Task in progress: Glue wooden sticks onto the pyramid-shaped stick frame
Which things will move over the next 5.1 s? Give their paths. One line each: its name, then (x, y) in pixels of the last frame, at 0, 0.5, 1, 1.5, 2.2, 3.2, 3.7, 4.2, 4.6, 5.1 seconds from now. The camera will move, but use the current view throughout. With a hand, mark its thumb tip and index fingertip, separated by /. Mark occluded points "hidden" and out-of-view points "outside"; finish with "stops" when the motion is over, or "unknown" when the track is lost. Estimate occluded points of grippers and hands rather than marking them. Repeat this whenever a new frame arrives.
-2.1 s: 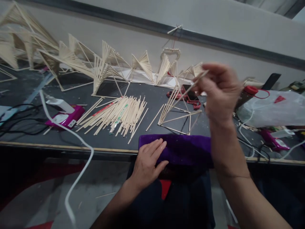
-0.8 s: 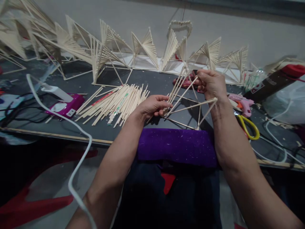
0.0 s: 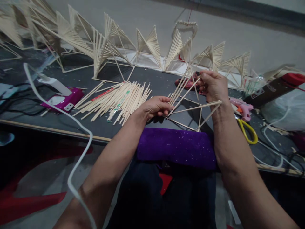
pyramid-shaped stick frame: (190, 106) (190, 106) (189, 105) (183, 104) (188, 106) stops
left hand: (174, 109)/(174, 106) (173, 109)/(173, 106) (172, 109)/(171, 104) (166, 101)/(168, 102) (156, 105)/(159, 104) (174, 109)/(175, 105) stops

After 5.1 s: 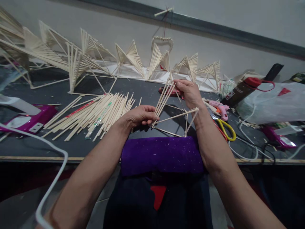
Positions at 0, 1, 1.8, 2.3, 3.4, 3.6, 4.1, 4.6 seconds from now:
pyramid-shaped stick frame: (172, 113) (172, 113) (173, 113) (176, 111) (176, 110) (176, 111) (175, 108) (176, 106)
left hand: (159, 120)/(158, 116) (159, 120)/(159, 117) (160, 120)/(160, 117) (162, 120)/(164, 115) (165, 121)/(164, 118) (165, 121)/(164, 118) (164, 120)/(165, 116) (159, 122)/(164, 116)

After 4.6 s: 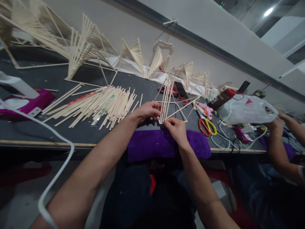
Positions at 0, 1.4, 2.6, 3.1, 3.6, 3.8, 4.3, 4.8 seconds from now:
long wooden stick: (169, 103) (176, 141) (181, 137) (183, 135) (182, 134) (181, 135) (183, 134) (183, 133)
scissors with red and yellow handles: (205, 123) (205, 123) (207, 123) (222, 135) (208, 142) stops
left hand: (162, 116)/(165, 111) (192, 123)/(186, 124) (196, 127)/(191, 126) (196, 124)/(192, 123) (195, 126)/(192, 126) (194, 126)/(192, 126) (198, 130)/(193, 127) (198, 126)/(195, 128)
right hand: (165, 121)/(164, 124) (194, 120)/(187, 119) (211, 126)/(210, 116) (218, 143)/(217, 127) (205, 154)/(200, 133) (202, 151)/(198, 132) (204, 142)/(198, 137) (203, 145)/(200, 131)

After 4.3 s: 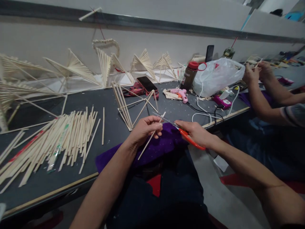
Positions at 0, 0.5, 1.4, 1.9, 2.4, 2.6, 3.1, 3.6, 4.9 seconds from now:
long wooden stick: (152, 137) (151, 136) (153, 136) (153, 135) (155, 137) (154, 136) (155, 137) (157, 137) (163, 137)
scissors with red and yellow handles: (182, 131) (181, 130) (181, 130) (181, 130) (182, 132) (182, 131) (182, 132) (183, 133) (191, 136)
left hand: (164, 126)/(161, 123) (163, 122)/(163, 123) (166, 125)/(165, 126) (164, 125)/(167, 127) (167, 127)/(165, 128) (166, 126)/(163, 129) (166, 126)/(166, 129) (168, 130)/(166, 131) (176, 131)/(175, 138)
right hand: (178, 134)/(173, 130) (176, 138)/(172, 123) (176, 138)/(173, 125) (176, 140)/(172, 124) (180, 136)/(175, 130) (177, 140)/(174, 125) (178, 139)/(173, 128) (182, 138)/(176, 131) (191, 146)/(183, 137)

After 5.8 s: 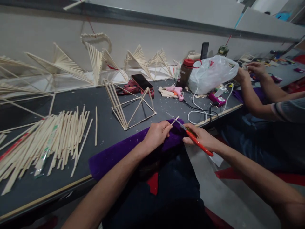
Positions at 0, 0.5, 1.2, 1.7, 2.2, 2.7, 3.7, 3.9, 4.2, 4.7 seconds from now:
long wooden stick: (160, 135) (163, 137) (112, 175) (100, 163) (97, 161) (77, 154) (55, 167) (59, 155) (66, 137) (121, 118)
scissors with red and yellow handles: (188, 132) (192, 129) (155, 138) (155, 134) (154, 130) (143, 138) (81, 142) (85, 149) (81, 140) (81, 140)
purple cloth: (138, 146) (138, 146) (141, 149) (139, 152) (138, 151) (146, 145) stops
left hand: (172, 126)/(170, 135) (175, 125)/(173, 133) (133, 165)/(133, 153) (117, 153)/(121, 145) (113, 152)/(116, 142) (92, 142)/(99, 139) (74, 152)/(82, 142) unknown
right hand: (183, 139)/(181, 129) (192, 136)/(187, 133) (157, 143)/(151, 132) (154, 140)/(149, 129) (152, 139)/(147, 127) (141, 145)/(135, 132) (73, 153)/(81, 151) (79, 148)/(86, 147) (125, 135)/(123, 136) (143, 114)/(138, 112)

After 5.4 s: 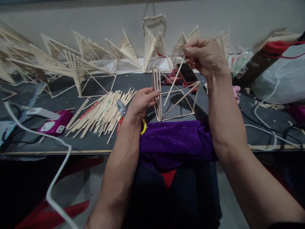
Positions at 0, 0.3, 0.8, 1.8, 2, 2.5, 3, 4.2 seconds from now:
long wooden stick: (174, 80) (168, 91) (166, 96) (165, 94) (164, 95) (163, 95) stops
left hand: (163, 92)/(161, 94) (165, 98)/(163, 95) (166, 106)/(165, 102) (167, 108)/(166, 104) (168, 108)/(166, 104) (167, 104)/(166, 103) stops
right hand: (184, 53)/(188, 50) (171, 66)/(173, 63) (168, 71)/(170, 68) (164, 70)/(165, 69) (164, 72)/(164, 70) (162, 72)/(164, 70) (160, 72)/(163, 70) (162, 71)/(161, 71)

